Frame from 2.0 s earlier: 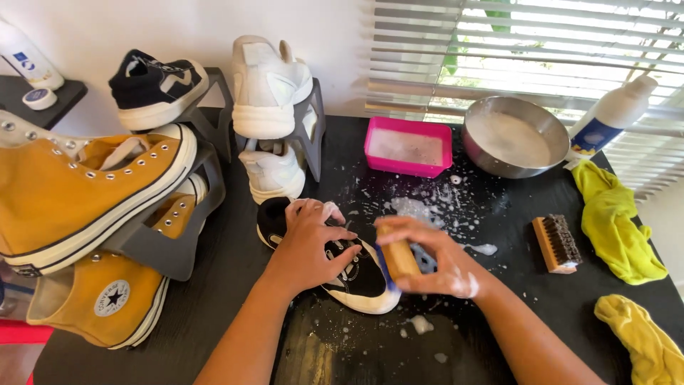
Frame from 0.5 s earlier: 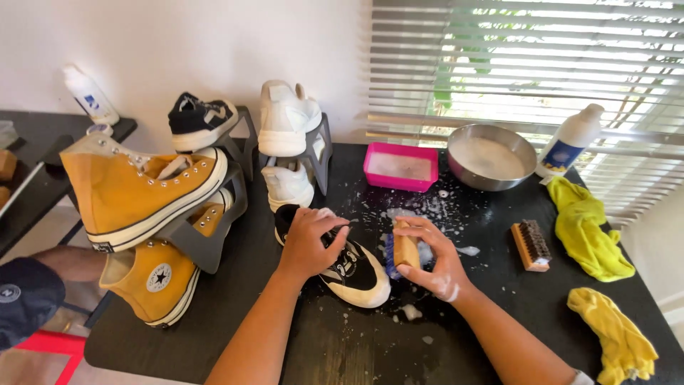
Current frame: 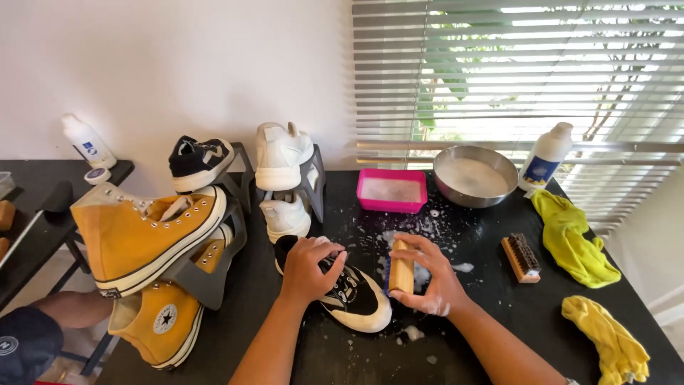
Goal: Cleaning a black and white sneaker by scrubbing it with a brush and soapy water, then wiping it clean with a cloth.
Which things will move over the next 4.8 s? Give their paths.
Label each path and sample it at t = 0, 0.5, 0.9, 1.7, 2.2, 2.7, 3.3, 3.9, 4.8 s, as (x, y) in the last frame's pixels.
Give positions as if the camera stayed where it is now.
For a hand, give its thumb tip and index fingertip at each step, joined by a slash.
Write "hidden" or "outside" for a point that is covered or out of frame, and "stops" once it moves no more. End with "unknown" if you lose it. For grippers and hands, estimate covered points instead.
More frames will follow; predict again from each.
wooden brush with blue bristles: (400, 269) (396, 276) (401, 272) (392, 278) (389, 283) (385, 272) (385, 287) (391, 296) (384, 330)
left hand: (345, 254)/(344, 251) (344, 254)/(341, 260) (344, 253)/(343, 258) (347, 253)/(345, 256) (345, 249)/(336, 260) (343, 251)/(338, 257) (342, 251)/(336, 259) (340, 250)/(335, 261) (338, 248)/(331, 262)
right hand: (389, 293)/(388, 254) (385, 304)/(383, 262) (393, 297)/(393, 254) (389, 304)/(380, 263) (398, 309)/(372, 278) (389, 300)/(369, 253) (385, 314)/(376, 266) (388, 315)/(380, 273) (365, 362)/(370, 320)

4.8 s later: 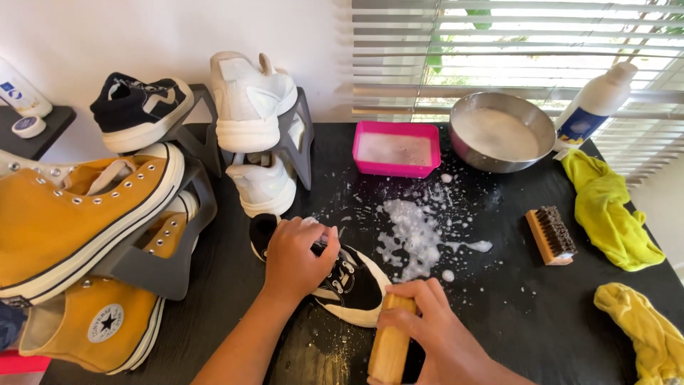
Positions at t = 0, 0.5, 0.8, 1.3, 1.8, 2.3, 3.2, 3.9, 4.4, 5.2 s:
wooden brush with blue bristles: (391, 339) (414, 295) (415, 291) (398, 337) (405, 333) (408, 316) (393, 261) (388, 247) (393, 255) (397, 311)
right hand: (367, 380)/(374, 326) (392, 317)/(406, 275) (393, 312)/(406, 274) (388, 379)/(384, 327) (405, 383)/(390, 326) (413, 360)/(399, 283) (398, 296)/(382, 236) (382, 281)/(377, 225) (395, 287)/(390, 228) (383, 355)/(379, 287)

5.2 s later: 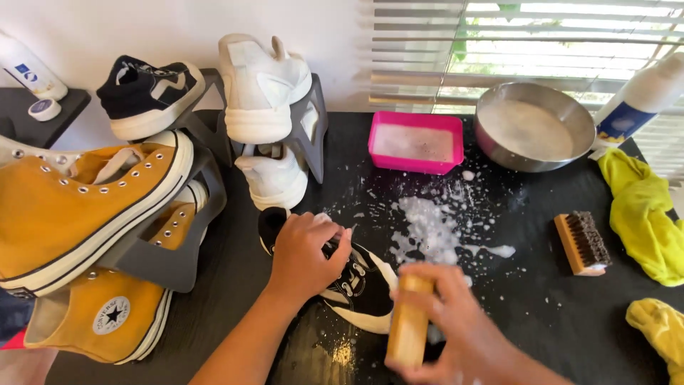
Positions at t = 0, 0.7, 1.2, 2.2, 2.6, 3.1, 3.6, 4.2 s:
wooden brush with blue bristles: (409, 321) (398, 347) (433, 283) (424, 293) (436, 282) (413, 312) (444, 272) (444, 266)
left hand: (347, 231)/(338, 242) (345, 234)/(335, 246) (347, 234)/(337, 248) (347, 233)/(326, 255) (347, 232)/(331, 249) (347, 234)/(332, 247) stops
right hand: (393, 366)/(391, 295) outside/(372, 330) (407, 309)/(414, 263) (401, 318)/(407, 279) (409, 311)/(416, 279) (394, 348)/(396, 310) (418, 300)/(437, 264) (418, 285)/(435, 254)

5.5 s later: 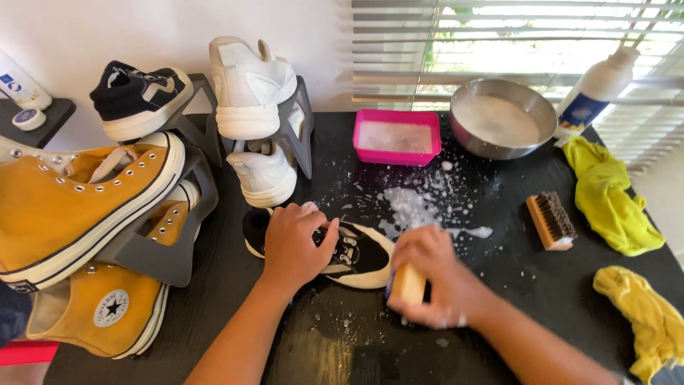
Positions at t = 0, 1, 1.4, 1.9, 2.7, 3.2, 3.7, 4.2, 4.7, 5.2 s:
black and white sneaker: (324, 249) (322, 249) (324, 248) (325, 248) (322, 243) (325, 239) stops
wooden brush with blue bristles: (406, 284) (405, 281) (412, 263) (415, 262) (400, 276) (423, 235) (396, 269) (390, 265) (420, 223) (416, 242)
right hand: (393, 303)/(395, 271) (387, 308)/(397, 271) (394, 275)/(400, 256) (399, 275)/(406, 249) (383, 301)/(392, 264) (404, 248)/(417, 225) (379, 288)/(388, 260) (377, 278)/(383, 246) (406, 233)/(419, 211) (399, 253)/(413, 228)

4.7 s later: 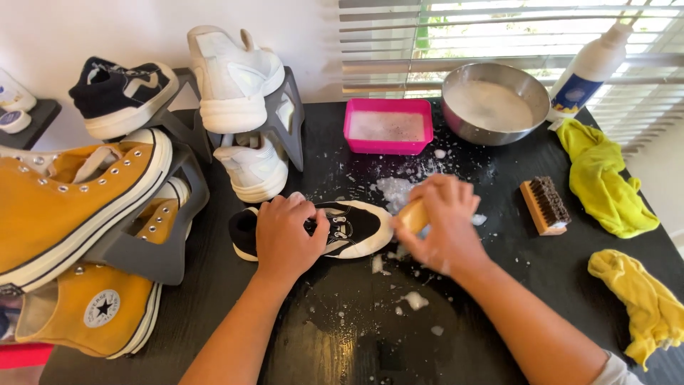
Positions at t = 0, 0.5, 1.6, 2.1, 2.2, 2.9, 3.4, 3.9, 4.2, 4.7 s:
black and white sneaker: (315, 230) (316, 232) (316, 243) (319, 251) (319, 251) (317, 262) stops
wooden brush with blue bristles: (414, 215) (409, 235) (397, 284) (398, 249) (382, 247) (381, 256) (391, 292) (389, 268) (392, 295) (389, 282)
left hand: (318, 213)/(311, 227) (323, 215)/(315, 227) (324, 222)/(309, 237) (324, 228)/(301, 244) (323, 225)/(302, 243) (326, 227)/(302, 250) (326, 226)/(301, 247) (329, 228)/(305, 248) (329, 225)/(303, 247) (323, 216)/(301, 242)
right hand: (400, 225)/(412, 203) (392, 246)/(406, 221) (388, 313)/(382, 277) (387, 280)/(381, 228) (379, 282)/(364, 225) (382, 304)/(367, 223) (407, 333)/(354, 253) (392, 306)/(364, 226) (405, 340)/(365, 283) (377, 313)/(373, 264)

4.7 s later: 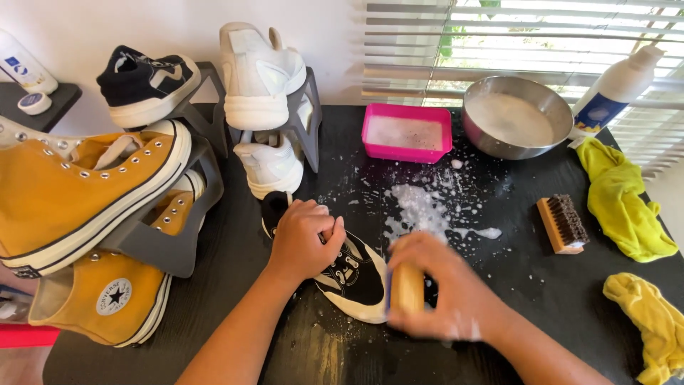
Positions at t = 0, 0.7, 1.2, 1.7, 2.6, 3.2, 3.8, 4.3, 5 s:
black and white sneaker: (329, 261) (330, 244) (331, 244) (330, 243) (329, 245) (331, 247) (330, 246) (325, 245) (320, 245)
wooden brush with blue bristles: (405, 291) (402, 302) (412, 275) (395, 313) (409, 293) (469, 213) (491, 201) (488, 206) (488, 206)
golden yellow cloth: (649, 323) (649, 323) (649, 323) (649, 323) (649, 323) (649, 323) (649, 323) (649, 323) outside
left hand: (338, 219)/(316, 244) (329, 202)/(317, 235) (338, 203)/(316, 234) (339, 202)/(318, 232) (338, 203)/(317, 232) (340, 209)/(321, 235) (338, 210)/(321, 235) (334, 212)/(316, 235) (305, 277)/(328, 220)
right hand: (391, 322)/(388, 271) (380, 330)/(391, 284) (393, 287)/(417, 252) (382, 335)/(388, 291) (398, 321)/(405, 269) (504, 201)/(463, 201) (529, 198)/(528, 180) (610, 280)/(649, 248) outside/(664, 287)

